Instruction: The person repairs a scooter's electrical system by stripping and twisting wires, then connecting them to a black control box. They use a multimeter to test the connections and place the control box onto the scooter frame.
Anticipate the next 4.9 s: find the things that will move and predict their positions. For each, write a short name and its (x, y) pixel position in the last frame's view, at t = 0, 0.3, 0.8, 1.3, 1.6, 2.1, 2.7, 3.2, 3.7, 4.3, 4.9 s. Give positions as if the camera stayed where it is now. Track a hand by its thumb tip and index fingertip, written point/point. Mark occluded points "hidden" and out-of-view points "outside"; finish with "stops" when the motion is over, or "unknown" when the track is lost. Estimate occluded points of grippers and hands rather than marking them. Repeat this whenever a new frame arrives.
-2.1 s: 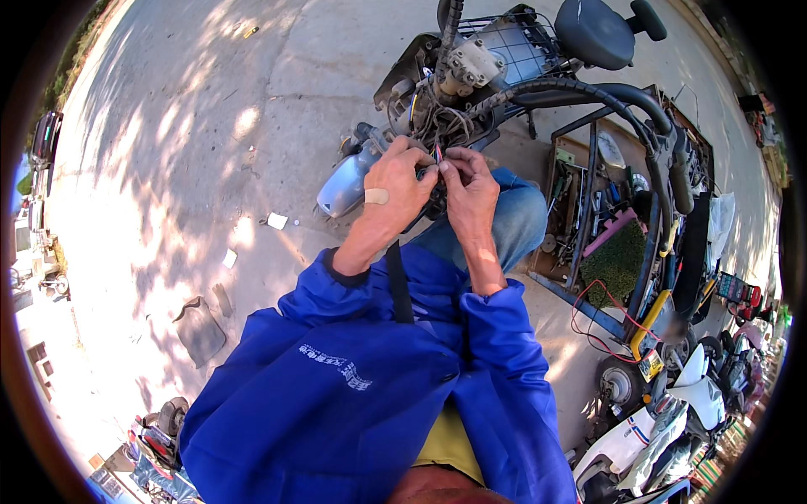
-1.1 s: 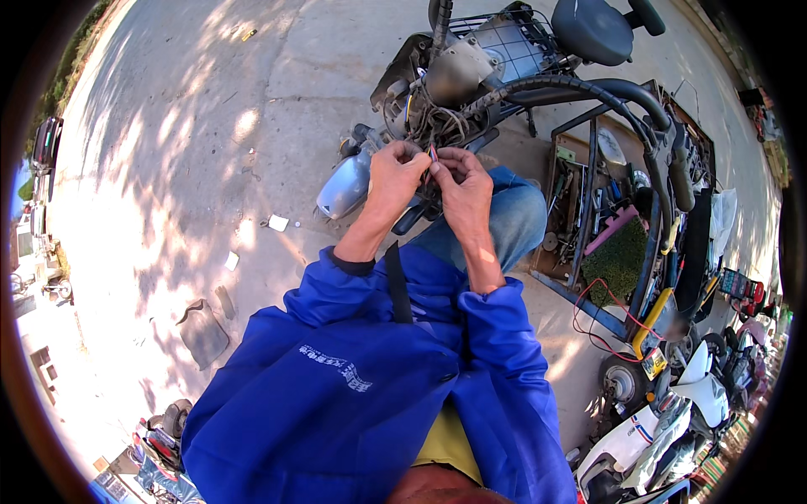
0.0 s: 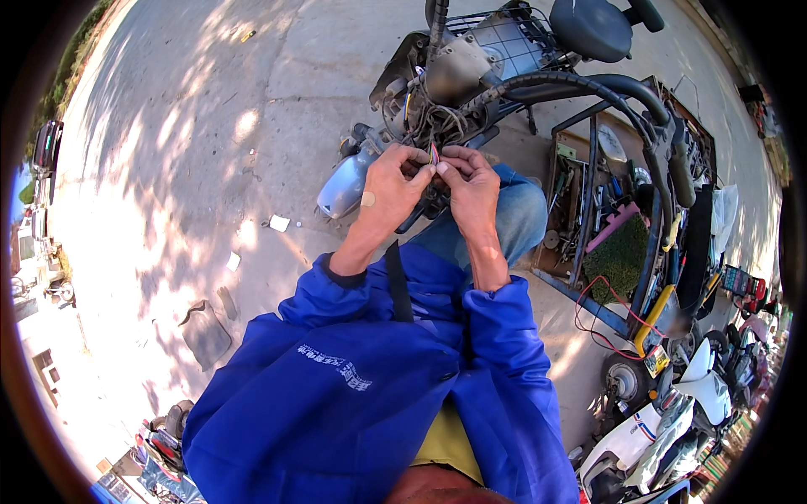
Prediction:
black control box with bracket: (432, 199) (432, 199) (432, 199) (432, 199) (432, 199) (432, 199) (432, 199) (432, 199) (432, 199) (432, 199) (453, 200)
left hand: (429, 169)/(423, 162) (425, 166)/(420, 162) (421, 166)/(423, 158) (431, 160)/(420, 159) (426, 156)/(417, 158) (423, 153)/(425, 158) (425, 148)/(426, 158) (420, 158)/(423, 159) (428, 156)/(426, 154) (422, 153)/(424, 156) (425, 195)/(417, 174)
right hand: (442, 164)/(444, 151) (441, 164)/(445, 151) (442, 162)/(445, 150) (438, 164)/(443, 152) (439, 165)/(442, 152) (443, 165)/(446, 153) (440, 165)/(444, 153) (441, 167)/(446, 152) (440, 166)/(443, 152) (470, 180)/(475, 164) (462, 207)/(477, 183)

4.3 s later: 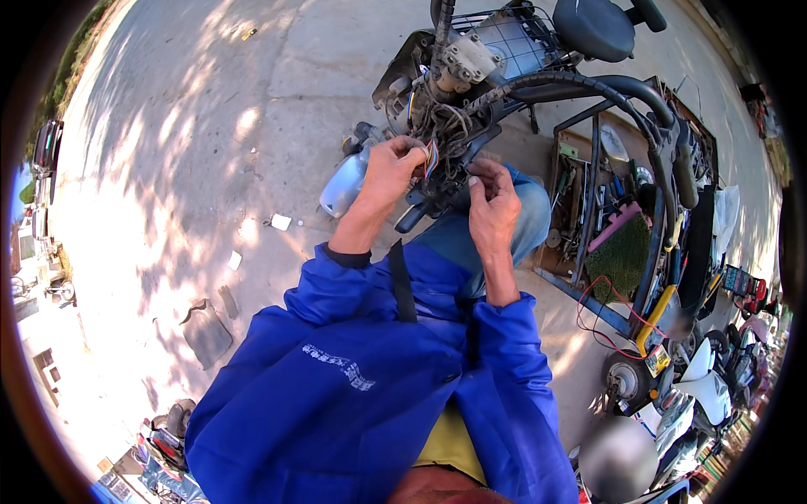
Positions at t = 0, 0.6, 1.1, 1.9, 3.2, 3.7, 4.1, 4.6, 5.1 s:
black control box with bracket: (446, 193) (458, 200) (463, 194) (483, 206) (474, 204) (493, 209) stops
left hand: (426, 152)/(428, 155) (428, 194)/(420, 173) (438, 201)/(429, 185) (448, 216)/(457, 194) (420, 163)/(418, 148) (428, 157)/(430, 144) (423, 159)/(420, 145) (426, 162)/(422, 151) (430, 161)/(426, 154)
right hand: (474, 180)/(478, 163) (465, 207)/(480, 182) (464, 206)/(470, 195) (487, 191)/(506, 167) (487, 190)/(499, 166) (420, 197)/(444, 156) (422, 181)/(447, 153) (433, 172)/(430, 164) (442, 167)/(433, 168)

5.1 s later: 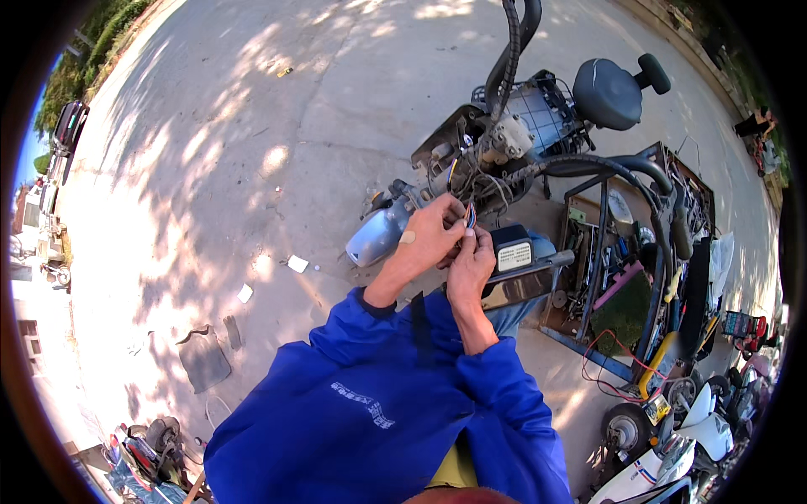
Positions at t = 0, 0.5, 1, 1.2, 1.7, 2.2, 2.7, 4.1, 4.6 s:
left hand: (462, 222)/(458, 216) (472, 221)/(460, 213) (468, 214)/(456, 204) (463, 216)/(454, 199) (455, 215)/(449, 199) (461, 218)/(458, 202) (462, 219)/(460, 209) stops

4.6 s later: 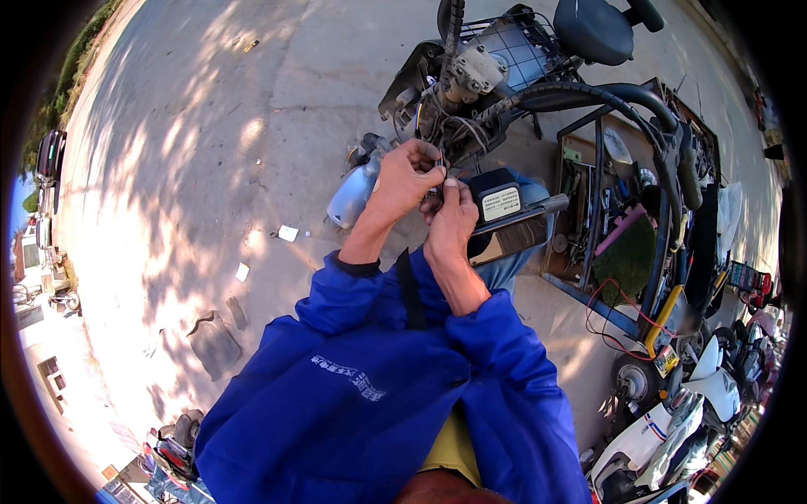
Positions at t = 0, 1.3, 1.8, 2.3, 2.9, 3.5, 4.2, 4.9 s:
bundle of multicolored wires: (443, 164) (443, 167) (444, 167) (440, 167) (435, 170) (432, 167) (428, 176) (425, 174)
left hand: (441, 170)/(436, 158) (435, 175)/(431, 166) (436, 169)/(430, 168) (430, 167)/(432, 169) (425, 175)/(428, 173) (433, 168)/(428, 169) (422, 165)/(422, 167) (426, 169)/(424, 172)
right hand: (451, 178)/(440, 179) (450, 179)/(438, 177) (446, 181)/(437, 177) (443, 183)/(438, 174) (440, 185)/(434, 176) (431, 185)/(430, 174) (415, 210)/(437, 183) (650, 151)/(641, 126)

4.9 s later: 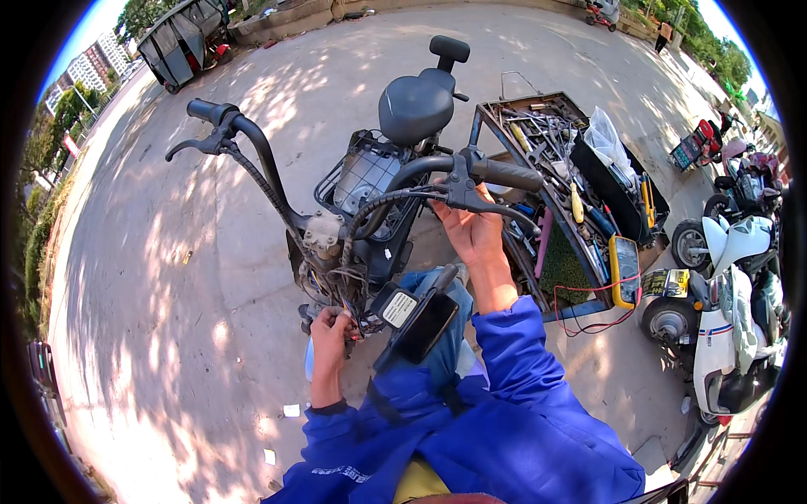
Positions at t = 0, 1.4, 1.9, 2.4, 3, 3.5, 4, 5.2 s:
left hand: (346, 312)/(347, 314) (343, 308)/(342, 306) (349, 309)/(348, 308) (351, 307)/(350, 307) (348, 304)/(352, 308) (347, 305)/(347, 306) (348, 303)/(350, 309) (371, 317)/(360, 303)
right hand: (480, 179)/(460, 169) (439, 285)/(437, 269) (423, 295)/(419, 277) (389, 316)/(382, 298) (366, 351)/(359, 319) (369, 360)/(357, 338) (378, 370)/(369, 360) (377, 372)/(371, 365)

